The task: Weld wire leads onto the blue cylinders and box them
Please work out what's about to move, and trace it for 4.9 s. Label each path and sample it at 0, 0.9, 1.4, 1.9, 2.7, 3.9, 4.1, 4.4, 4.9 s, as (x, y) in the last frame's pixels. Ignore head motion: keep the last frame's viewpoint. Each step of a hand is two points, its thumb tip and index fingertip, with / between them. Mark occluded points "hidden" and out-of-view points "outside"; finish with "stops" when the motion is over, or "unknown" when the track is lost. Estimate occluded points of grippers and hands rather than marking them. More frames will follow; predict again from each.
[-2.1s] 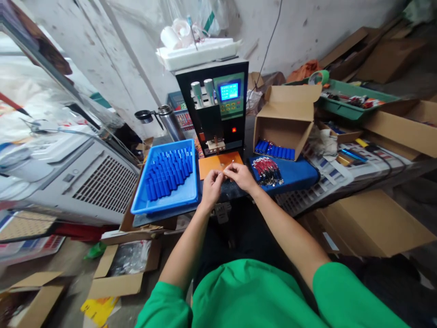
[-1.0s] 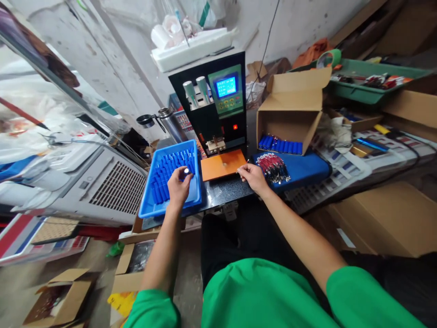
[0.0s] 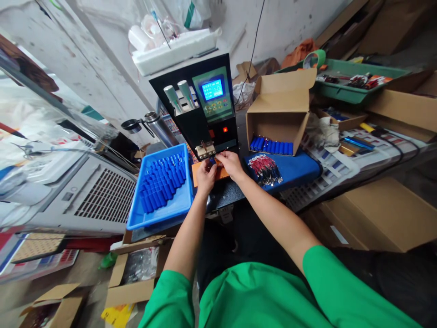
red and black wire lead: (217, 159) (214, 158) (215, 157) (217, 160) (224, 165) (224, 165) (222, 161) (222, 161) (218, 160)
left hand: (216, 164)/(215, 160) (215, 164)/(215, 162) (215, 163)/(215, 161) (216, 164)/(215, 163) (216, 174)/(216, 175) (219, 173)/(218, 162) (215, 166)/(215, 165) stops

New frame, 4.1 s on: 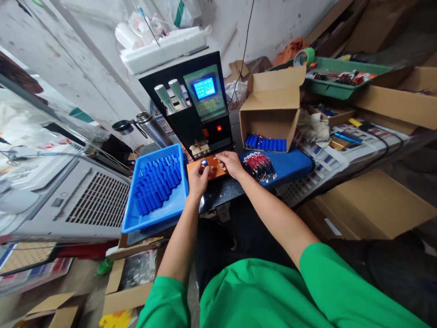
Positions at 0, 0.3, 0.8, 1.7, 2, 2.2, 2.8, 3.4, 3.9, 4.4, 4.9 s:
blue cylindrical battery cell: (203, 166) (205, 163) (207, 162) (206, 162) (206, 162) (206, 162) (207, 162) (229, 150) (256, 138) hidden hidden

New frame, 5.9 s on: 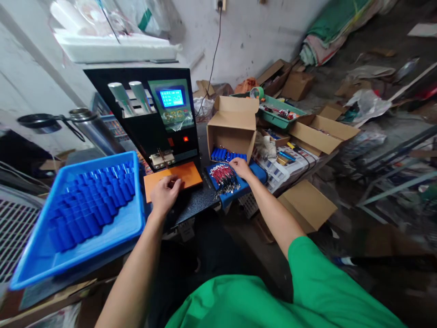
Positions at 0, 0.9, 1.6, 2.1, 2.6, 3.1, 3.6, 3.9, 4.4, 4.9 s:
blue cylindrical battery cell: hidden hidden hidden hidden (86, 238) (129, 203) (169, 180) stops
red and black wire lead: (228, 165) (209, 168) (179, 196) (190, 207) (191, 209) (193, 208) (198, 189) (186, 175) (177, 174) (176, 173)
left hand: (180, 179)/(178, 179) (189, 186)/(188, 184) (179, 199)/(178, 205) (115, 229)/(115, 218) (99, 240)/(95, 232) (142, 201)/(132, 194) (176, 180)/(174, 183) (178, 179)/(175, 179) stops
right hand: (230, 161)/(229, 165) (208, 161)/(209, 167) (177, 197)/(182, 198) (184, 204)/(190, 205) (184, 207)/(190, 209) (188, 203)/(193, 206) (195, 183)/(198, 186) (183, 170)/(186, 175) (176, 167)/(178, 171) (173, 169)/(175, 174)

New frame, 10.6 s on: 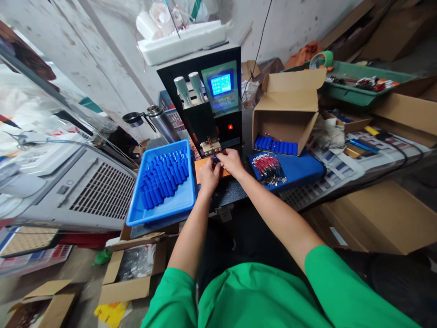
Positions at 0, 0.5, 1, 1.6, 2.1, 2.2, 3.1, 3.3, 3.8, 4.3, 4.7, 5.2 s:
blue cylindrical battery cell: (215, 160) (215, 160) (218, 162) (257, 145) (273, 143) (272, 143) hidden hidden hidden hidden hidden hidden
red and black wire lead: hidden hidden hidden hidden hidden hidden hidden (275, 152) (283, 140) (249, 158) (234, 169) (224, 183)
right hand: (218, 154)/(219, 159) (216, 153)/(219, 159) (223, 157)/(223, 151) (251, 142)/(251, 138) (269, 143)/(269, 140) (269, 142)/(269, 140) (275, 151)/(277, 153) (274, 152)/(276, 156) (279, 133)/(283, 140) (247, 147)/(250, 156) (231, 159)/(236, 169) (219, 182)/(224, 183)

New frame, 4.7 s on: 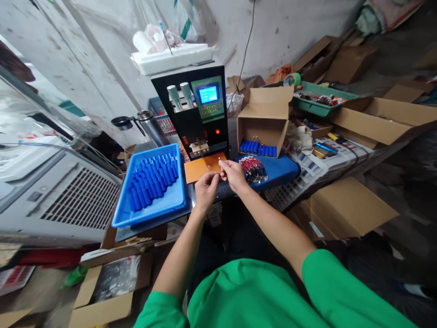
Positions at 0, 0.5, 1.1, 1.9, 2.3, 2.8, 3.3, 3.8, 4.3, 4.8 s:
blue cylindrical battery cell: hidden hidden (157, 190) (200, 163) (204, 162) stops
red and black wire lead: (221, 169) (212, 181) (216, 183) (226, 174) (221, 162) (210, 158) stops
left hand: (219, 174)/(219, 175) (208, 183)/(209, 185) (160, 197)/(160, 186) (204, 164)/(200, 159) (209, 162)/(208, 164) stops
right hand: (218, 159)/(222, 168) (206, 180)/(212, 182) (213, 180)/(219, 183) (223, 171)/(227, 176) (218, 158)/(221, 162) (207, 153)/(208, 158) (205, 155)/(206, 160) stops

